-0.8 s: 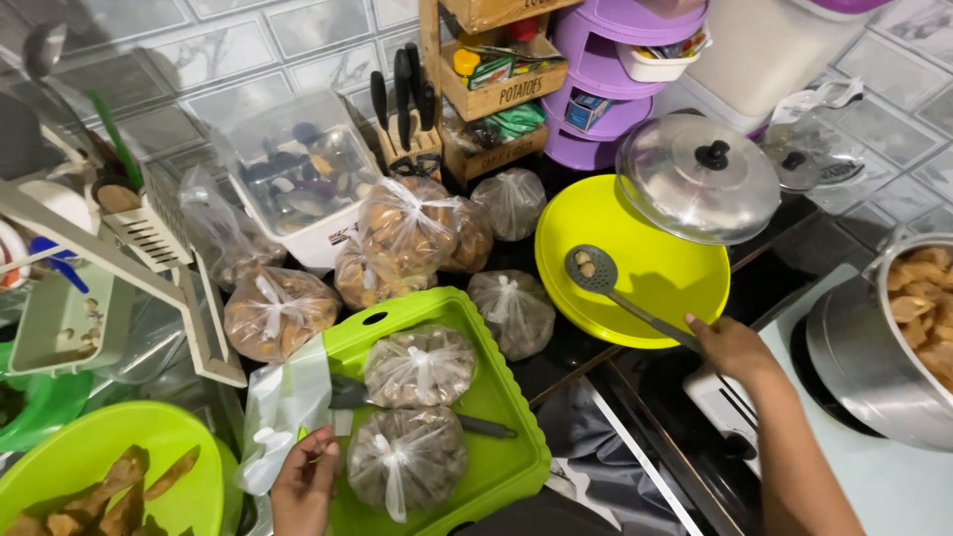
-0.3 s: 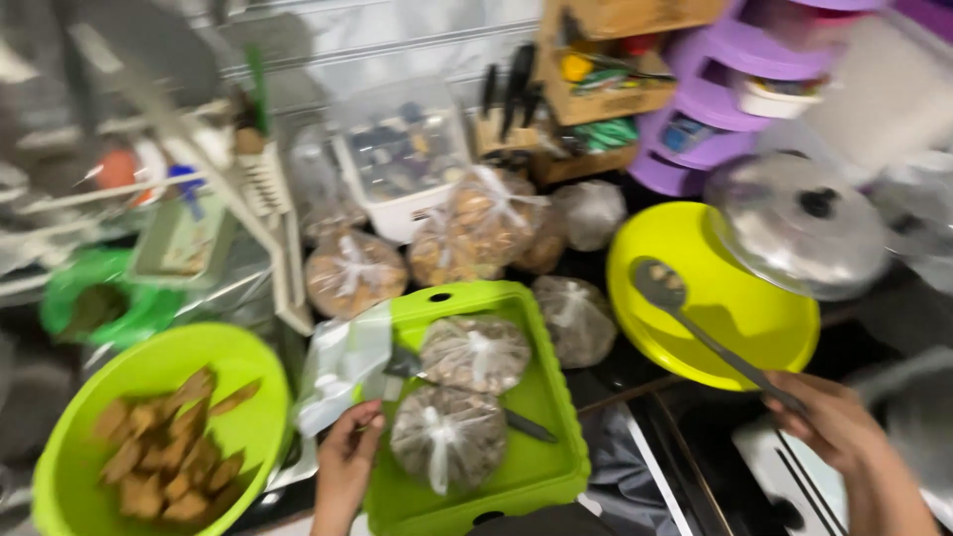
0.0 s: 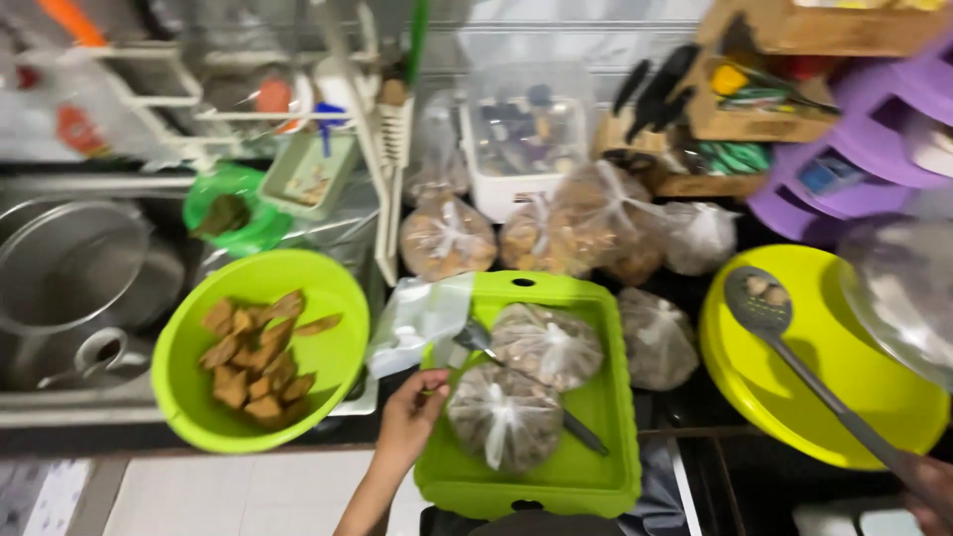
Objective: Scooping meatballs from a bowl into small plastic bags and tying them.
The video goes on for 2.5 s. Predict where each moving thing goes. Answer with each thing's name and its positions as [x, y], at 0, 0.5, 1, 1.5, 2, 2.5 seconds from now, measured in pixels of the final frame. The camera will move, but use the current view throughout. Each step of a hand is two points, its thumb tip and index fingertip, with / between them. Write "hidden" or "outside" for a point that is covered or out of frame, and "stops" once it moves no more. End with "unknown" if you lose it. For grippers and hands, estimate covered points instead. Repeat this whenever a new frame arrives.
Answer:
gray slotted spoon: [816, 383] [648, 321] [362, 306] [362, 340] [366, 319] [415, 342]
small meatball: [756, 284] [548, 239] [291, 293] [300, 344] stops
small meatball: [776, 295] [565, 232] [285, 311] [302, 358] stops
left hand: [445, 390]/[448, 377] [418, 414]/[423, 399] [386, 440]/[392, 424] [392, 404]/[412, 382] [388, 392]/[396, 371] [415, 417]/[421, 402]
right hand: [921, 476]/[889, 455] [759, 383]/[728, 366] [441, 352]/[419, 327] [436, 417]/[427, 386] [568, 421]/[572, 412] [576, 439]/[568, 415]

